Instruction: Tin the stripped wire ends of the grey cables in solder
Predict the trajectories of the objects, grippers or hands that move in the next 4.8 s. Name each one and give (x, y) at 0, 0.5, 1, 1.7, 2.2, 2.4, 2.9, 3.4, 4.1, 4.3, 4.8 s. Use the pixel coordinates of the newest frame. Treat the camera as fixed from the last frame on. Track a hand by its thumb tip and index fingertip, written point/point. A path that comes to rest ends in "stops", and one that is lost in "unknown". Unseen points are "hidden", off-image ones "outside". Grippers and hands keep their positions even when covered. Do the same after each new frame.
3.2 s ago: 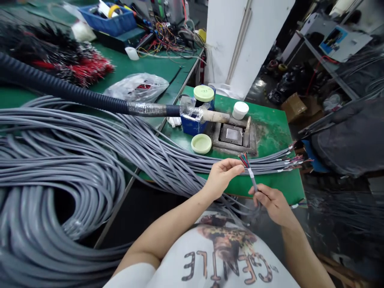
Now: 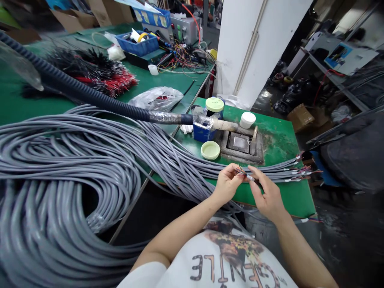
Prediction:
grey multi-core cable with stripped wire ends: (249, 178) (251, 175) (241, 153) (217, 145) (246, 138) (251, 140) (250, 141) (226, 143) (227, 141) (245, 139) (249, 139)
left hand: (246, 174)/(242, 175) (246, 175)/(243, 175) (222, 176)/(222, 172) (221, 181)/(224, 181) stops
right hand: (252, 184)/(248, 171) (247, 175)/(243, 170) (233, 152)/(236, 158) (210, 145)/(214, 147) (238, 137)/(241, 140) (244, 138)/(247, 141) (243, 140)/(246, 142) (219, 142)/(223, 145) (220, 141)/(223, 143) (237, 138)/(240, 140) (242, 139)/(245, 141)

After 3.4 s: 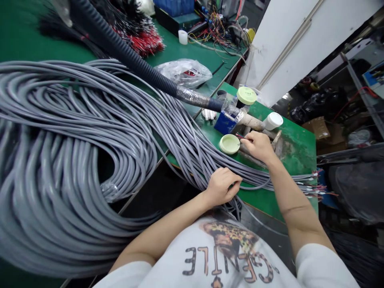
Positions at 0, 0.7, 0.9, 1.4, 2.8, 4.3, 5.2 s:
grey multi-core cable with stripped wire ends: (249, 142) (250, 140) (269, 142) (270, 143) (258, 173) (252, 162) (241, 135)
left hand: (239, 182)/(242, 183) (239, 182)/(241, 183) (239, 182)/(241, 183) (239, 183)/(242, 183) (259, 165)/(263, 166) (252, 167)/(259, 169) (244, 190)/(250, 182)
right hand: (243, 139)/(244, 143) (243, 138)/(245, 141) (261, 139)/(262, 142) (263, 141)/(265, 144) (264, 180)/(262, 159) (262, 181)/(257, 174) (242, 135)/(238, 133)

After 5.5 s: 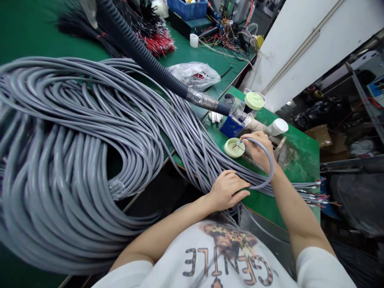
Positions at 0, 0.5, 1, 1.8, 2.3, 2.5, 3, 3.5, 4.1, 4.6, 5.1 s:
grey multi-core cable with stripped wire ends: (245, 140) (279, 143) (280, 145) (263, 175) (255, 197) (257, 199) (261, 203) (267, 196) (266, 190) (269, 187) (272, 187)
left hand: (248, 194)/(253, 188) (248, 194)/(250, 187) (248, 193)/(251, 186) (254, 185)/(258, 188) (257, 193)/(258, 198) (258, 194)/(258, 200) (265, 197)/(260, 206) (266, 193)/(262, 198) (265, 188)/(260, 191) (261, 183)/(258, 186) (264, 183)/(261, 184)
right hand: (244, 140)/(241, 138) (280, 142)/(278, 139) (280, 144)/(278, 143) (273, 194)/(269, 188) (267, 221)/(255, 214) (271, 221)/(258, 214) (274, 215)/(265, 209) (267, 199)/(265, 195) (264, 193)/(264, 200) (266, 183)/(265, 188) (267, 184)/(266, 187)

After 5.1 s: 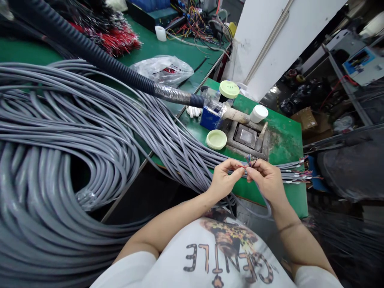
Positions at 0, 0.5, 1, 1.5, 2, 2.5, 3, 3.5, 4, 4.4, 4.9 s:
grey multi-core cable with stripped wire ends: (252, 170) (267, 152) (259, 141) (258, 143) (264, 155) (267, 164) (295, 211) stops
grey multi-core cable with stripped wire ends: hidden hidden hidden hidden hidden hidden hidden (268, 212) (276, 187) (270, 185) (267, 186)
left hand: (244, 168)/(243, 170) (243, 173)/(243, 170) (236, 173)/(238, 173) (236, 173)/(238, 174) (236, 173)/(238, 173) (236, 173)/(238, 173) (252, 187)/(254, 183) (260, 184)/(259, 183) (265, 188)/(261, 189) (268, 177)/(264, 177) (266, 177)/(263, 180)
right hand: (246, 168)/(246, 171) (259, 147)/(261, 152) (254, 138)/(258, 141) (254, 139)/(257, 142) (259, 151)/(259, 136) (263, 162)/(265, 141) (300, 232)/(307, 224) (271, 200)/(260, 195) (277, 196)/(266, 194) (269, 193)/(260, 195) (266, 193)/(257, 193)

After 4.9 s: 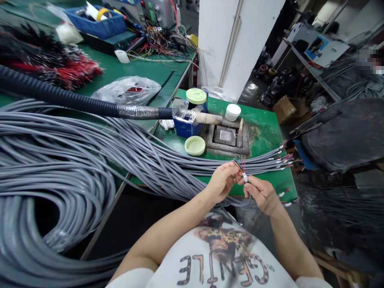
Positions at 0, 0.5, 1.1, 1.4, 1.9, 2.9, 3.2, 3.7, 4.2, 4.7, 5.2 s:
grey multi-core cable with stripped wire ends: (245, 178) (244, 177) (246, 173) (245, 170) (246, 170) (246, 168) (245, 169) (243, 169) (242, 165) (211, 136) (204, 138)
left hand: (240, 170)/(239, 172) (239, 170)/(237, 169) (240, 170)/(237, 170) (240, 169)/(239, 169) (242, 169)/(240, 169) (244, 166)/(242, 166) (241, 166)/(242, 166) (243, 169)/(240, 168) (237, 166)/(234, 167) (203, 184)/(206, 181) (203, 186)/(207, 181)
right hand: (246, 185)/(239, 187) (245, 184)/(237, 185) (245, 175)/(241, 163) (245, 170)/(240, 161) (244, 169)/(243, 164) (245, 169)/(243, 153) (243, 170)/(241, 154) (240, 171)/(238, 155) (238, 165)/(237, 165) (201, 138)/(204, 142) (197, 139)/(200, 142)

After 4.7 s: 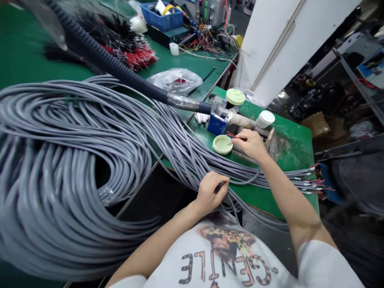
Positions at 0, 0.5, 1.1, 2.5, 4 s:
grey multi-core cable with stripped wire ends: (242, 140) (232, 140) (264, 142) (237, 138) (255, 149)
left hand: (227, 186)/(230, 183) (225, 187)/(230, 184) (225, 188)/(230, 185) (226, 187)/(230, 185) (245, 162)/(242, 149)
right hand: (232, 140)/(234, 144) (226, 139)/(227, 142) (256, 139)/(257, 141) (230, 136)/(232, 139) (248, 146)/(249, 154)

